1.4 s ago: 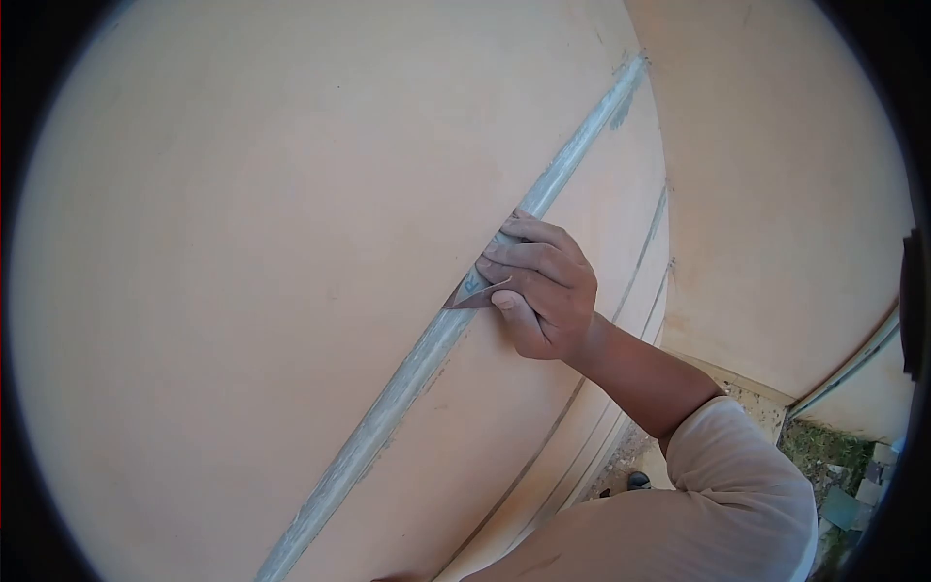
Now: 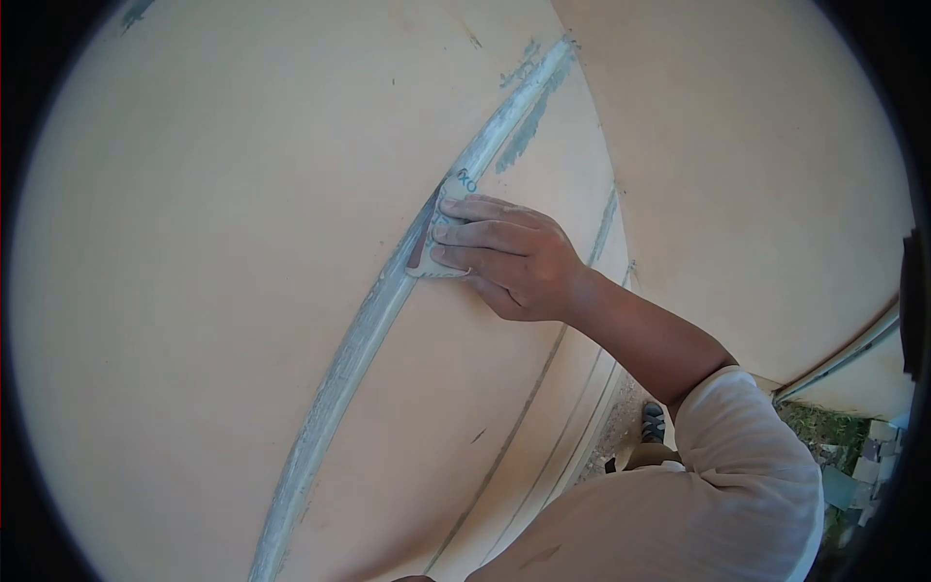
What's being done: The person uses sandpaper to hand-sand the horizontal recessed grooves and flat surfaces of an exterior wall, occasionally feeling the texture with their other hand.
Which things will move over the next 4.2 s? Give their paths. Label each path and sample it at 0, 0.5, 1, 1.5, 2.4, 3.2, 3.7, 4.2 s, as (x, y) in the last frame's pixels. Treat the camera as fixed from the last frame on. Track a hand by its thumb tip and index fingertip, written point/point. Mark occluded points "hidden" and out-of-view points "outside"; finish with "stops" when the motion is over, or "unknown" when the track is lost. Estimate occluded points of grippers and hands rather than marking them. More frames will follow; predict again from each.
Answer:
folded piece of sandpaper: hidden (541, 78) (650, 233) (743, 365) hidden (720, 377) stops

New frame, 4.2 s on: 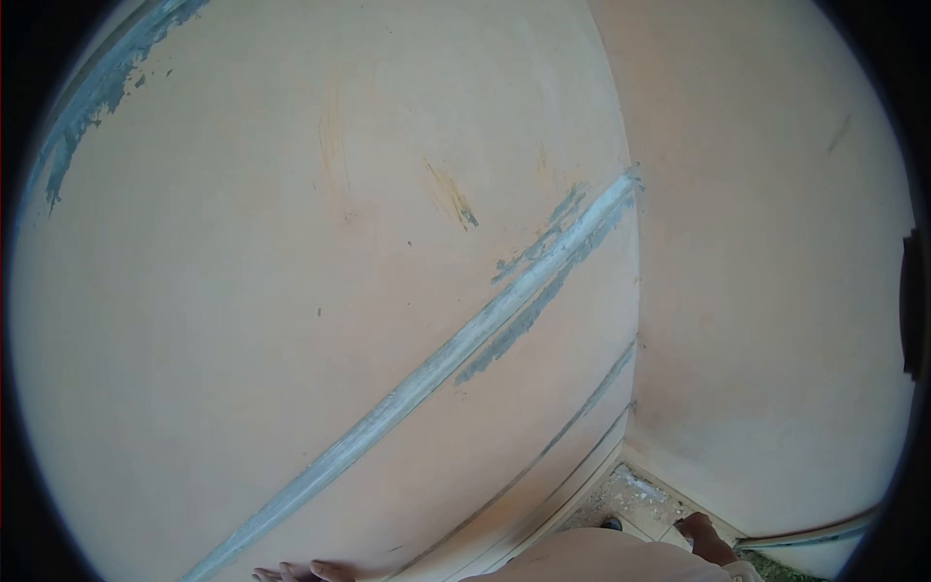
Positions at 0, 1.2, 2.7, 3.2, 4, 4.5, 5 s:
left hand: (314, 562)/(278, 563) (308, 565)/(274, 563) (308, 566)/(275, 562) (311, 564)/(282, 562) (308, 567)/(276, 572) (300, 568)/(258, 576) (298, 568)/(261, 573)

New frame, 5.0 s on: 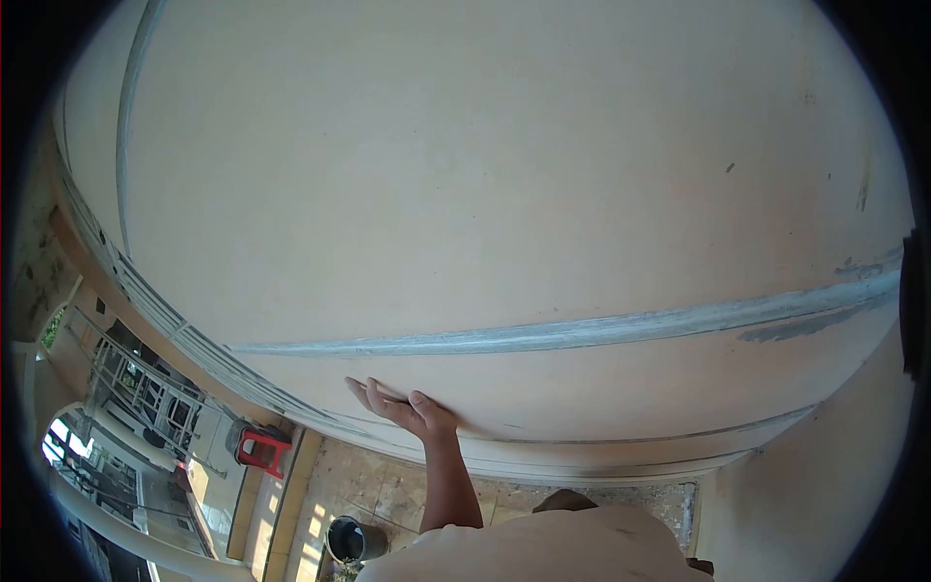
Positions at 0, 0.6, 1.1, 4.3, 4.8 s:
left hand: (409, 394)/(364, 378) (409, 396)/(364, 378) (411, 396)/(362, 380) (428, 393)/(380, 378) (436, 392)/(387, 379)

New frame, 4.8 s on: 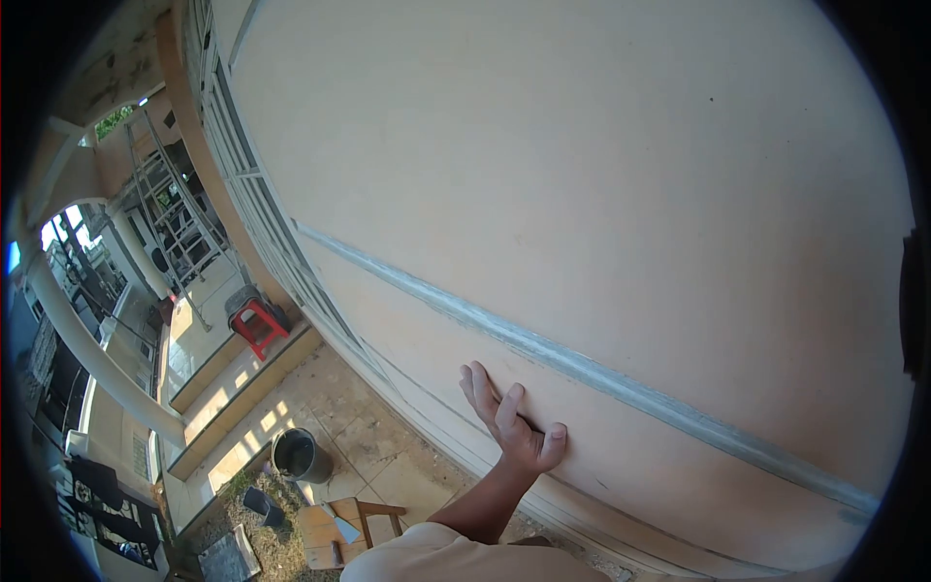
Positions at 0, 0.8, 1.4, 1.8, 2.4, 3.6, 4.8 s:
folded piece of sandpaper: hidden outside (791, 476) (728, 434) (790, 465) (669, 413) (780, 465)
left hand: (560, 424)/(514, 382) (461, 396)/(413, 344) (466, 392)/(431, 330) (465, 390)/(429, 328) (404, 436)/(381, 403) (462, 422)/(438, 370) (492, 416)/(451, 355)

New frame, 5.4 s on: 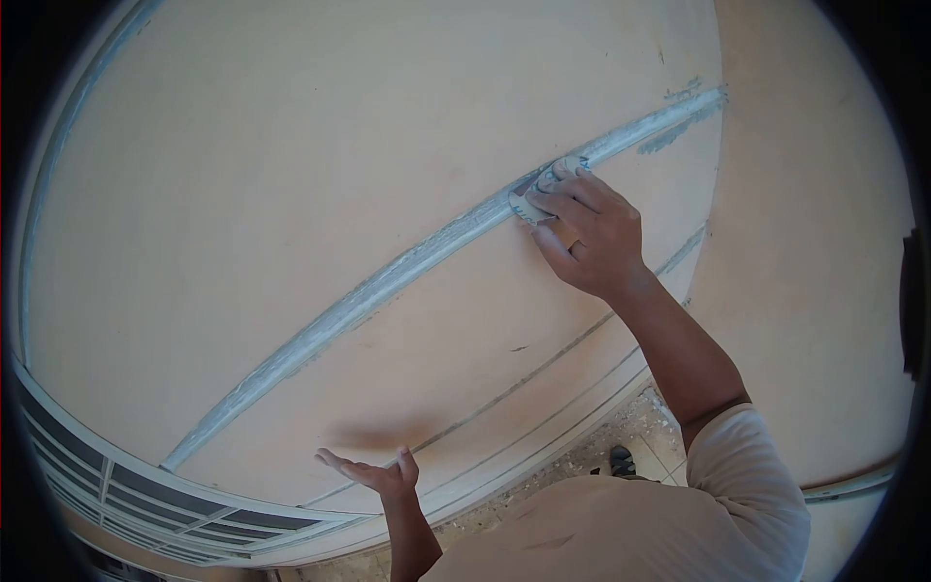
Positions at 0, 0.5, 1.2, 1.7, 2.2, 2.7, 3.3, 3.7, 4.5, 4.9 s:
folded piece of sandpaper: (544, 189) (495, 223) (499, 224) (502, 220) (505, 215) (489, 227) (476, 234) (479, 235) (552, 182) (462, 237)
left hand: (399, 445)/(328, 453) (403, 406)/(349, 414) (398, 400)/(358, 406) (396, 398)/(361, 402) (396, 398)/(363, 403) (396, 396)/(364, 397) stops
right hand: (544, 224)/(533, 199) (485, 261)/(482, 233) (518, 250)/(497, 233) (539, 245)/(516, 233) (535, 234)/(512, 219) (499, 259)/(479, 237) (477, 281)/(454, 254) (495, 264)/(458, 242) (519, 224)/(516, 198) (441, 282)/(442, 248)

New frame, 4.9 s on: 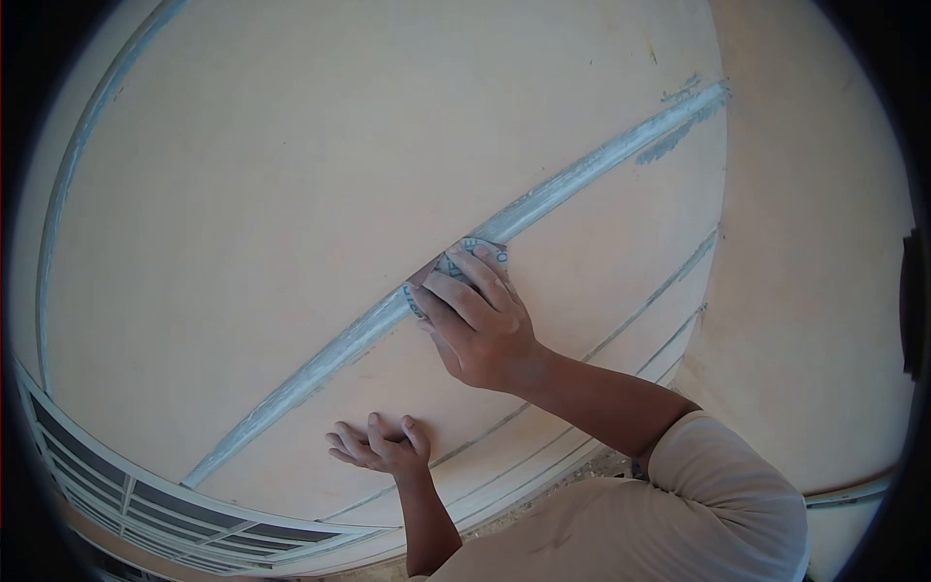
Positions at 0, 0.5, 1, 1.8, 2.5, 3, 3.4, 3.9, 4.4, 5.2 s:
folded piece of sandpaper: (451, 271) (475, 249) (384, 325) (617, 155) (656, 129) (686, 116) (678, 122) (627, 150) (668, 182) (661, 241)
left hand: (402, 418)/(369, 416) (405, 418)/(372, 413) (406, 418)/(374, 414) (406, 421)/(371, 415) (426, 431)/(374, 418) (466, 393)/(408, 381) (467, 389)/(410, 380) (467, 395)/(415, 381) (460, 420)/(419, 411) (439, 387)/(388, 381)
right hand: (434, 316)/(432, 283) (451, 295)/(443, 264) (384, 369)/(367, 346) (588, 192)/(584, 178) (660, 144)/(657, 140) (687, 122)/(690, 130) (678, 131)/(677, 131) (641, 155)/(640, 155) (672, 205)/(663, 189) (652, 268)/(653, 245)

